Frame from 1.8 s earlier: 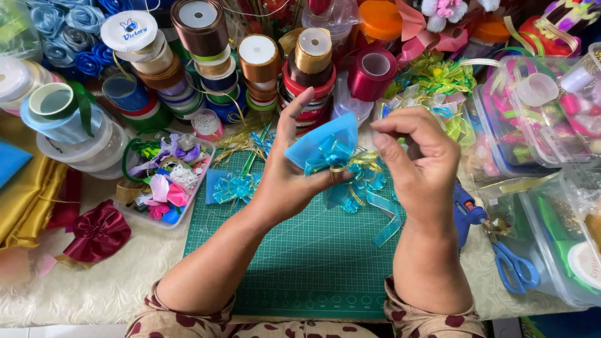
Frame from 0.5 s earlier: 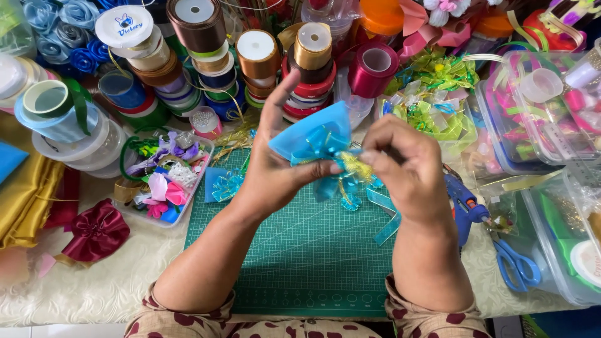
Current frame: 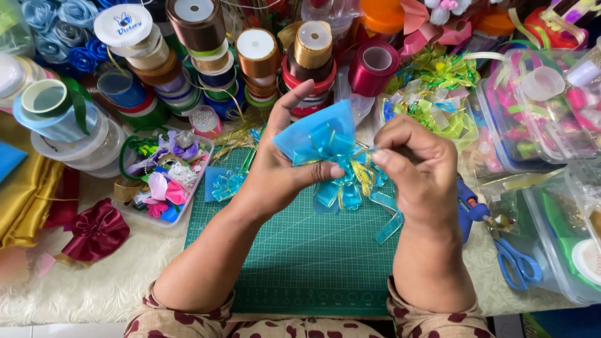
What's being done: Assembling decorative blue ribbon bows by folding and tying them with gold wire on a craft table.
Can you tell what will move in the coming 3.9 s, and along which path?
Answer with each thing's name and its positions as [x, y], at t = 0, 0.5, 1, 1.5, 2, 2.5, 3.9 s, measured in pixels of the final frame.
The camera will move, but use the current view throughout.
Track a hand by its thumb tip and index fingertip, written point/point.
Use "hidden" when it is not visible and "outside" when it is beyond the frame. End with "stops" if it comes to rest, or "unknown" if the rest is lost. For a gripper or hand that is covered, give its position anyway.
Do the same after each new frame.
blue ribbon bow with gold trim: [333, 158] [327, 143] [334, 151] [324, 133] [267, 94] [335, 113] [320, 148]
left hand: [342, 168]/[311, 82] [334, 156]/[300, 78] [341, 164]/[306, 80] [333, 143]/[306, 86] [273, 98]/[258, 89] [333, 135]/[296, 94] [334, 158]/[302, 76]
right hand: [377, 149]/[379, 157] [375, 156]/[378, 158] [379, 143]/[379, 151] [386, 121]/[376, 115] [344, 283]/[351, 289] [348, 126]/[378, 87] [334, 146]/[335, 145]

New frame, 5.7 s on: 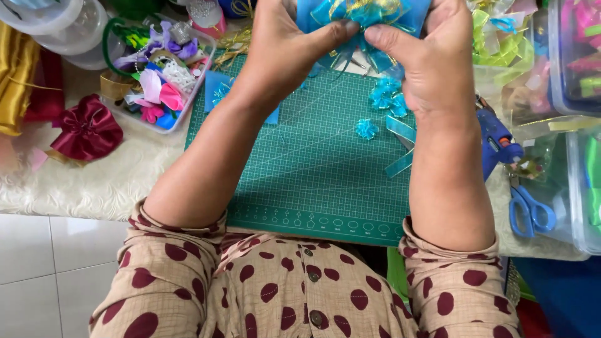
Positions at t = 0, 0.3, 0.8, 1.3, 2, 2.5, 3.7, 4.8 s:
blue ribbon bow with gold trim: [364, 17] [356, 71] [349, 100] [330, 90] [323, 82] [324, 89] [331, 93] [331, 97]
left hand: [358, 29]/[348, 6] [347, 73]/[319, 20] [344, 104]/[317, 53] [330, 93]/[310, 49] [320, 77]/[317, 73] [324, 92]/[317, 90] [328, 93]/[317, 102] [326, 86]/[320, 93]
right hand: [362, 32]/outside [356, 82]/[373, 51] [348, 106]/[366, 85] [364, 97]/[383, 75] [337, 90]/[341, 84] [331, 97]/[332, 100] [333, 102]/[340, 100] [347, 102]/[344, 106]

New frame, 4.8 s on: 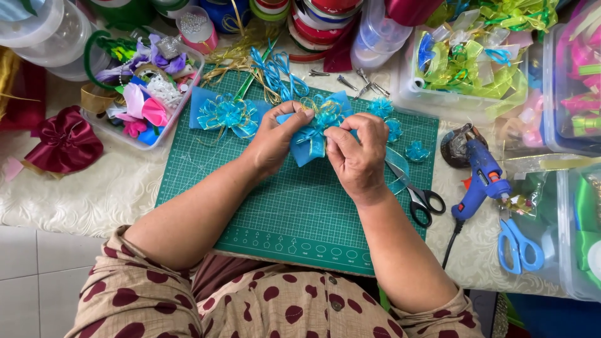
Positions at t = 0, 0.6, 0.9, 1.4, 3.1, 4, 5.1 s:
blue ribbon bow with gold trim: [317, 124] [327, 130] [325, 130] [322, 130] [319, 153] [306, 133] [301, 133]
small clear plastic box of decorations: hidden hidden hidden hidden hidden outside [325, 218]
maroon satin rosette: hidden hidden hidden hidden outside hidden [322, 246]
left hand: [313, 111]/[307, 117] [327, 140]/[316, 121] [325, 142]/[316, 118] [322, 143]/[313, 119] [320, 153]/[320, 123] [301, 128]/[303, 90] [281, 176]/[264, 160]
right hand: [332, 131]/[329, 135] [337, 134]/[344, 125] [334, 133]/[341, 133] [333, 133]/[339, 135] outside [599, 210]/outside [334, 270]/[352, 232]

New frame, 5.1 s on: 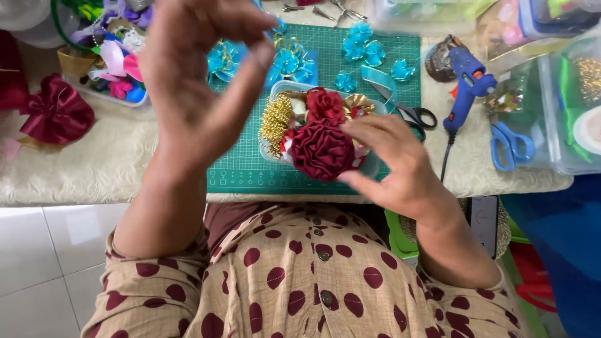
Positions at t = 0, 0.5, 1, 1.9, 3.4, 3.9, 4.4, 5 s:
maroon satin rosette: [322, 150] [373, 126] [350, 101] [393, 134] [354, 144] [400, 126] [404, 126] [403, 121]
red artificial rose: [325, 104] [320, 107] [322, 106] [386, 97] [345, 94] [378, 88] [392, 84] [389, 79]
red and white ribbon bow: [288, 143] [320, 152] [320, 152] [335, 144] [321, 121] [314, 123] stops
gold bead string: [275, 122] [279, 112] [281, 104] [280, 103] hidden hidden hidden hidden
gold fabric rosette: [358, 106] [341, 99] [341, 99] [341, 99] [335, 105] [348, 86] [362, 81] [358, 72]
left hand: [266, 42]/[246, 12] [285, 142]/[277, 120] [301, 142]/[293, 131] [324, 156]/[320, 134] [307, 107]/[302, 106] [306, 108]/[295, 108] [302, 111]/[295, 110] [312, 109]/[303, 105]
right hand: [337, 176]/[348, 128] [388, 122]/[382, 105] [340, 123]/[343, 104] [384, 117]/[396, 102] [333, 161]/[342, 101] [377, 127]/[392, 86] [386, 123]/[412, 81] [374, 113]/[404, 80]

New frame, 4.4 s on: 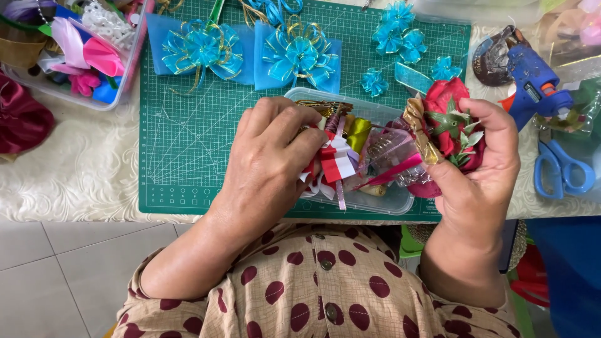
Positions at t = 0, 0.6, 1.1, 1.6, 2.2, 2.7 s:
small clear plastic box of decorations: [351, 153] [351, 153] [351, 153] [351, 153] [347, 152] [363, 143]
maroon satin rosette: [451, 164] [453, 162] [443, 160] [394, 136] [389, 165] [423, 159]
red artificial rose: [449, 117] [449, 116] [434, 120] hidden hidden [403, 132]
red and white ribbon bow: [335, 160] [334, 161] [365, 188] hidden hidden [336, 144]
gold bead string: hidden hidden [316, 111] [316, 124] [308, 124] [306, 126]
gold fabric rosette: [421, 131] [424, 129] [410, 125] hidden hidden hidden
left hand: [320, 138]/[313, 139] [336, 143]/[325, 136] [384, 209]/[356, 158] [381, 195]/[392, 130] [371, 169]/[383, 143] [374, 336]/[391, 302]
right hand: [426, 154]/[469, 107] [413, 144]/[461, 109] [415, 156]/[441, 114] [352, 197]/[354, 150] [372, 199]/[378, 201] [413, 205]/[420, 203]

